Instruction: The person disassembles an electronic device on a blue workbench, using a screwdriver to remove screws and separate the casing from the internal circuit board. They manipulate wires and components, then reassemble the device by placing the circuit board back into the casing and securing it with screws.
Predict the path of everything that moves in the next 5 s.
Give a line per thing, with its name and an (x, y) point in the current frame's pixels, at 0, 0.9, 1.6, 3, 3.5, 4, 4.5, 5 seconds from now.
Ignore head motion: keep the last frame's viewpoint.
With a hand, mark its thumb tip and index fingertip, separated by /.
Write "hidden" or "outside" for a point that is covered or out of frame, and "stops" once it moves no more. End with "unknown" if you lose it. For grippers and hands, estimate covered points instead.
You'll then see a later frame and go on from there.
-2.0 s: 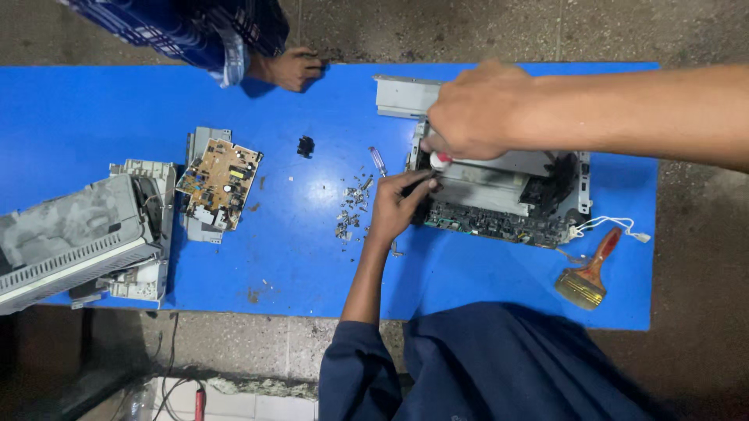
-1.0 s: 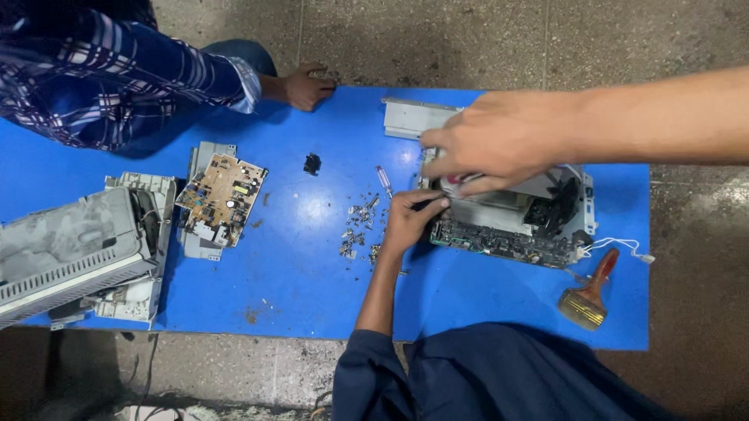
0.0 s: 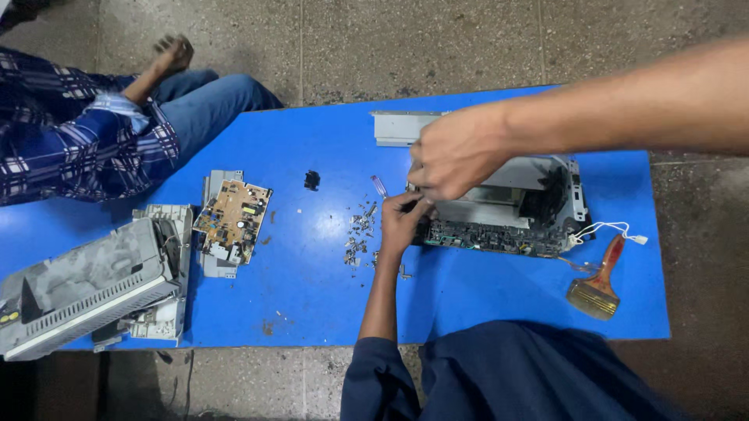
printer chassis with metal side plate: (501, 206) (501, 206) (501, 206) (557, 252) (554, 263) (562, 264) (551, 264) (551, 264)
orange circuit board: (233, 220) (233, 220) (233, 220) (233, 220) (233, 220) (251, 219) (253, 222) (574, 365)
red and white handled screwdriver: (420, 187) (419, 184) (418, 188) (576, 260) hidden hidden hidden hidden
left hand: (430, 200)/(433, 204) (421, 196)/(422, 196) (423, 198)/(423, 201) (486, 301)/(473, 246) (455, 273)/(465, 211) (284, 242)/(241, 222) (274, 245)/(259, 232) outside/(563, 417)
right hand: (455, 179)/(441, 175) (431, 179)/(434, 165) (430, 190)/(428, 179) (574, 262)/(583, 248) (659, 256)/(626, 238) (658, 289)/(635, 284) (681, 285)/(658, 269) (728, 399)/(642, 308)

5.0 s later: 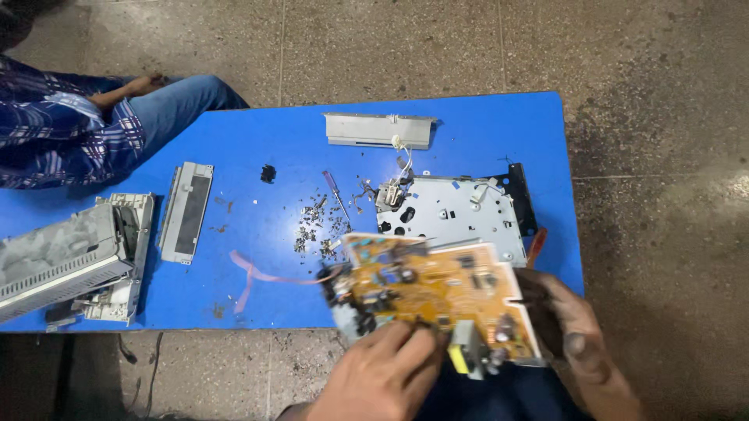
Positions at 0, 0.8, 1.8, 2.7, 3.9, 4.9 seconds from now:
orange circuit board: (433, 302) (325, 292) (306, 289) (301, 284) (296, 288) (320, 240)
black plastic insulating sheet: (520, 199) (490, 185) (596, 183) (460, 242) stops
left hand: (423, 376)/(431, 351) (337, 351)/(320, 330) (326, 336)/(306, 317) (330, 332)/(303, 313) (325, 331)/(299, 314) (334, 266)/(324, 254)
right hand: (569, 334)/(521, 269) (483, 214)/(522, 193) (561, 200)/(616, 189) (488, 296)/(478, 282) (482, 288)/(485, 218) (466, 300)/(475, 234)

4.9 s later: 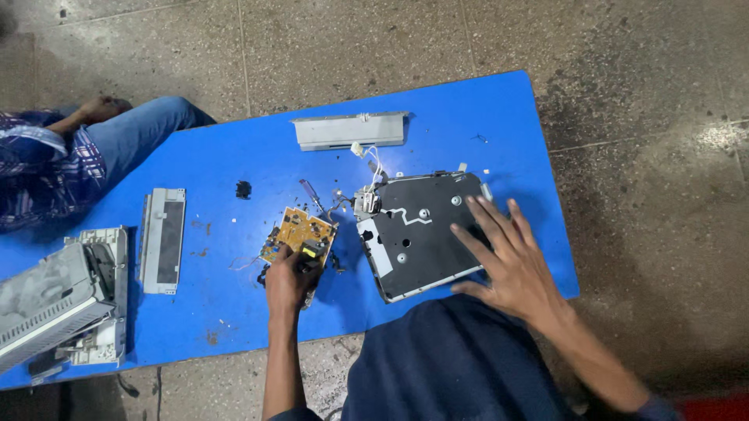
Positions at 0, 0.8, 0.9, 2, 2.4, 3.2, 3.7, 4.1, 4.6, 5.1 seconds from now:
orange circuit board: (300, 246) (301, 242) (298, 241) (300, 242) (297, 242) (298, 248) (298, 246) (301, 243) (298, 241) (307, 259)
black plastic insulating sheet: (431, 233) (435, 232) (438, 231) (444, 236) (442, 236) (442, 236) (442, 231) (440, 232) (444, 216) (445, 241)
left hand: (318, 270)/(306, 259) (324, 273)/(307, 258) (322, 273)/(303, 259) (322, 273)/(303, 262) (321, 273)/(302, 262) (319, 276)/(301, 265) (320, 276)/(301, 266) (322, 273)/(304, 263) (313, 251)/(307, 248) (311, 231)/(300, 232)
right hand: (448, 292)/(450, 224) (476, 179)/(475, 169) (480, 174)/(477, 163) (469, 181)/(467, 169) (475, 179)/(452, 173) (477, 183)/(467, 173) (478, 173)/(477, 164) (472, 179)/(481, 161) (484, 181)/(482, 166) (472, 204)/(478, 193)

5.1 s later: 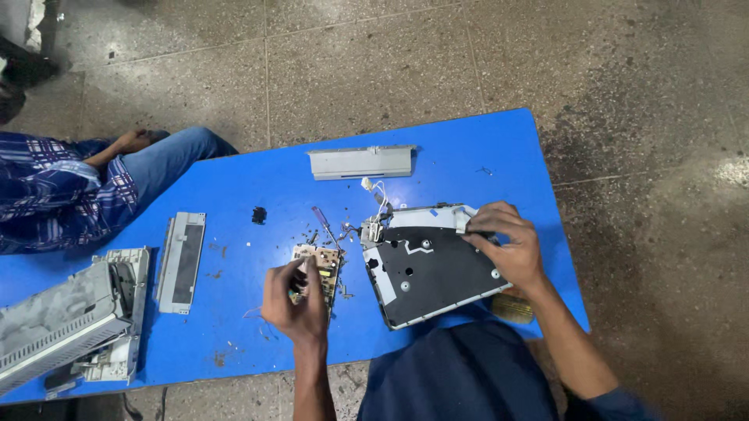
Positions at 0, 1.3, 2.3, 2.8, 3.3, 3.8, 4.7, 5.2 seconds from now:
left hand: (311, 258)/(300, 259) (452, 223)/(475, 210) (442, 227)/(464, 201) (449, 232)/(466, 207) (450, 225)/(467, 203) (449, 222)/(457, 205) (450, 228)/(457, 216) (450, 231)/(456, 218)
right hand: (467, 236)/(472, 226) (468, 233)/(476, 226) (463, 224)/(472, 211) (466, 225)/(470, 216) (473, 218)/(475, 208) (474, 222)/(472, 211) stops

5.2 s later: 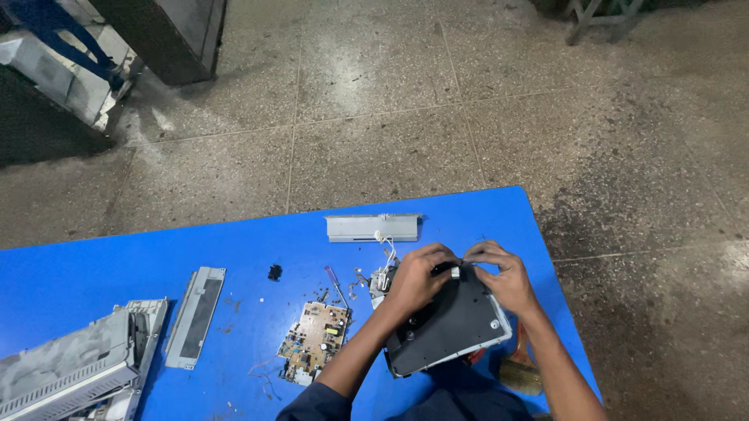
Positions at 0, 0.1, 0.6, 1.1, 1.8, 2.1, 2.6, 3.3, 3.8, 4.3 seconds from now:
black plastic insulating sheet: (448, 318) (448, 316) (450, 320) (446, 312) (450, 319) (450, 318) (451, 316) (454, 312) (426, 320) (430, 294)
left hand: (451, 276)/(457, 263) (451, 275)/(456, 261) (455, 276)/(461, 264) (458, 277)/(461, 264) (453, 264)/(457, 256) (454, 269)/(459, 255) (457, 270)/(464, 256) (445, 310)/(447, 287) (382, 351)/(372, 335) (349, 351)/(304, 306)
right hand: (474, 271)/(468, 261) (472, 270)/(467, 262) (469, 274)/(487, 256) (474, 268)/(497, 243) (469, 274)/(470, 263) (471, 273)/(476, 246) (471, 266)/(481, 250) (471, 287)/(468, 266) (462, 354)/(450, 324) (464, 368)/(459, 330)

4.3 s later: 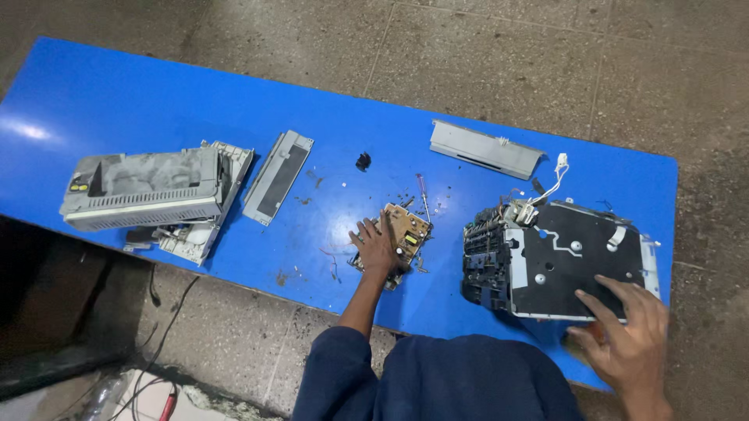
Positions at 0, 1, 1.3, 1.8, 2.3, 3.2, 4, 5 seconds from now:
orange circuit board: (396, 241) (412, 272) (530, 327) (568, 327) (550, 290) (558, 293) (561, 280) (551, 282)
left hand: (410, 270)/(380, 212) (428, 335)/(378, 240) (489, 397)/(567, 323) (532, 383)/(643, 312) (484, 275)/(475, 263) (620, 256)/(627, 213) (593, 220)/(622, 199) (479, 299)/(475, 280)
right hand: (570, 333)/(584, 296) (573, 309)/(567, 260) (576, 352)/(556, 307) (605, 369)/(584, 334) (624, 332)/(595, 309) (619, 319)/(603, 288) (639, 297)/(617, 269) (625, 289)/(617, 265)

